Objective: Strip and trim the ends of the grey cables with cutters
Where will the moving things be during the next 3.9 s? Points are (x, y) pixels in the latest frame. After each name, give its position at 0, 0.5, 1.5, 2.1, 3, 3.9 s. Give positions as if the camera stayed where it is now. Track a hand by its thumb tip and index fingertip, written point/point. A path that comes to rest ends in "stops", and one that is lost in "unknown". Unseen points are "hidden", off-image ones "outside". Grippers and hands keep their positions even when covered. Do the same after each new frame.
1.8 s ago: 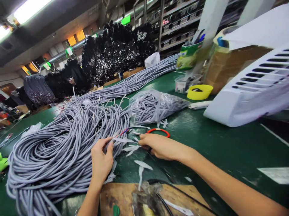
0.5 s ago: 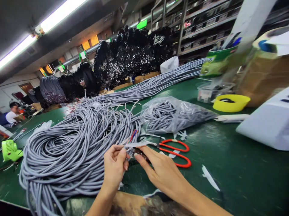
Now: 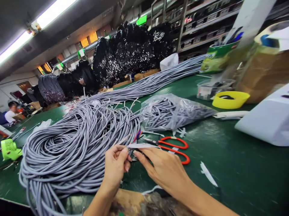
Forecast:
red-handled scissors: (169, 146) (169, 146) (169, 146) (169, 146) hidden (151, 154)
small black snips: (138, 153) (156, 153) (157, 151) (153, 150) (142, 162) (142, 162)
grey cable: (128, 148) (131, 152) (133, 156) (125, 149) (126, 149) (127, 150)
left hand: (130, 147)/(129, 151) (131, 151)/(134, 153) (138, 156)/(142, 157) (126, 145)/(130, 148) (127, 150)/(126, 146) (127, 150)/(129, 150)
right hand: (138, 150)/(133, 150) (140, 148)/(142, 158) (141, 145)/(154, 160) (135, 151)/(134, 157) unknown

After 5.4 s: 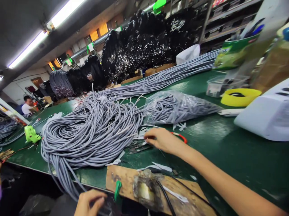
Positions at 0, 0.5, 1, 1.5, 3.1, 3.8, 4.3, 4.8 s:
grey cable: hidden (93, 138) (94, 180) (127, 142) (132, 135) (135, 135) (143, 138) (137, 134)
left hand: (104, 189)/(108, 189) (93, 138)/(94, 137) (76, 196)/(78, 192) (129, 150)/(127, 145) (133, 138)/(135, 132) (136, 138)/(138, 136) (140, 142)/(146, 143) (135, 138)/(140, 136)
right hand: (148, 140)/(146, 143) (148, 144)/(145, 147) (149, 146)/(145, 147) (149, 148)/(145, 148) unknown

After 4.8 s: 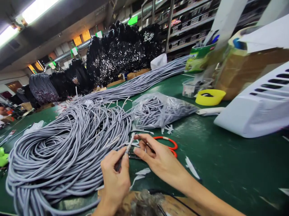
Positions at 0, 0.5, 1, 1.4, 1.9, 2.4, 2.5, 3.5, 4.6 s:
grey cable: (128, 149) (126, 149) (126, 150) (125, 147) (129, 151) (128, 150) (125, 150) (123, 145) (128, 153)
left hand: (126, 154)/(132, 150) (124, 154)/(129, 150) (124, 153)/(128, 149) (125, 151)/(127, 148) (127, 155)/(130, 152) (125, 154)/(129, 151) (123, 153)/(126, 150) (123, 148)/(125, 146) (125, 155)/(130, 156)
right hand: (133, 145)/(131, 144) (136, 151)/(133, 158) (134, 164)/(131, 170) (137, 148)/(134, 154) (135, 149)/(135, 158) (134, 151)/(133, 158) (137, 150)/(136, 156) (138, 148)/(136, 155) (133, 155)/(132, 162)

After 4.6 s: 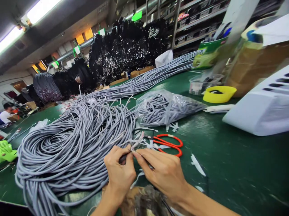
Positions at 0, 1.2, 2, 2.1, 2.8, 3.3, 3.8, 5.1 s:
grey cable: (132, 149) (131, 146) (127, 144) (127, 144) (129, 147) (118, 139) (130, 145) (127, 144)
left hand: (129, 151)/(135, 152) (129, 149)/(133, 148) (129, 145)/(127, 157) (129, 145)/(126, 158) (132, 147)/(133, 150) (121, 137)/(120, 143) (137, 148)/(133, 144) (129, 146)/(127, 145)
right hand: (137, 151)/(136, 158) (139, 145)/(137, 150) (137, 146)/(135, 155) (136, 147)/(135, 157) (136, 149)/(133, 156) (131, 176)/(129, 180) (132, 145)/(131, 144) (144, 143)/(139, 151)

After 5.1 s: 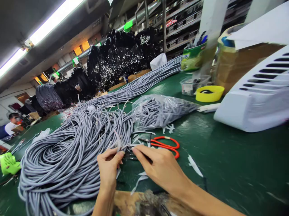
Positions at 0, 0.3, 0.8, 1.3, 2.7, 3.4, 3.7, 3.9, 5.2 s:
grey cable: (123, 149) (125, 151) (129, 157) (130, 153) (130, 156) (122, 151) (125, 156) (126, 157) (133, 160)
left hand: (124, 151)/(123, 151) (128, 154)/(127, 152) (128, 158)/(132, 156) (133, 156)/(135, 164) (131, 156)/(135, 167) (118, 152)/(119, 164) (120, 155)/(122, 167) (120, 155)/(123, 168) (129, 158)/(138, 168)
right hand: (136, 148)/(134, 155) (132, 154)/(131, 162) (133, 176)/(129, 182) (128, 153)/(128, 155) (134, 147)/(135, 156) (132, 156)/(130, 161) (133, 158)/(127, 164) (134, 157)/(127, 163) (140, 146)/(144, 161)

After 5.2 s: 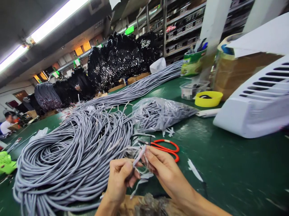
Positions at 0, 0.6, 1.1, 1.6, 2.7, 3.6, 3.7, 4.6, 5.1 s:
grey cable: (135, 163) (131, 157) (129, 157) (127, 158) (128, 157) (126, 154) (124, 153) (127, 156) (130, 156)
left hand: (131, 161)/(140, 171) (129, 156)/(130, 159) (125, 151)/(127, 159) (124, 149)/(124, 158) (127, 153)/(126, 167) (126, 153)/(131, 158) (124, 153)/(130, 161) (126, 156)/(135, 163) (129, 157)/(136, 163)
right hand: (144, 149)/(146, 163) (126, 166)/(131, 165) (130, 156)/(134, 165) (130, 158)/(132, 162) (132, 156)/(133, 143) (145, 210)/(123, 196) (135, 195)/(125, 181) (139, 158)/(133, 168) (141, 158)/(136, 169)

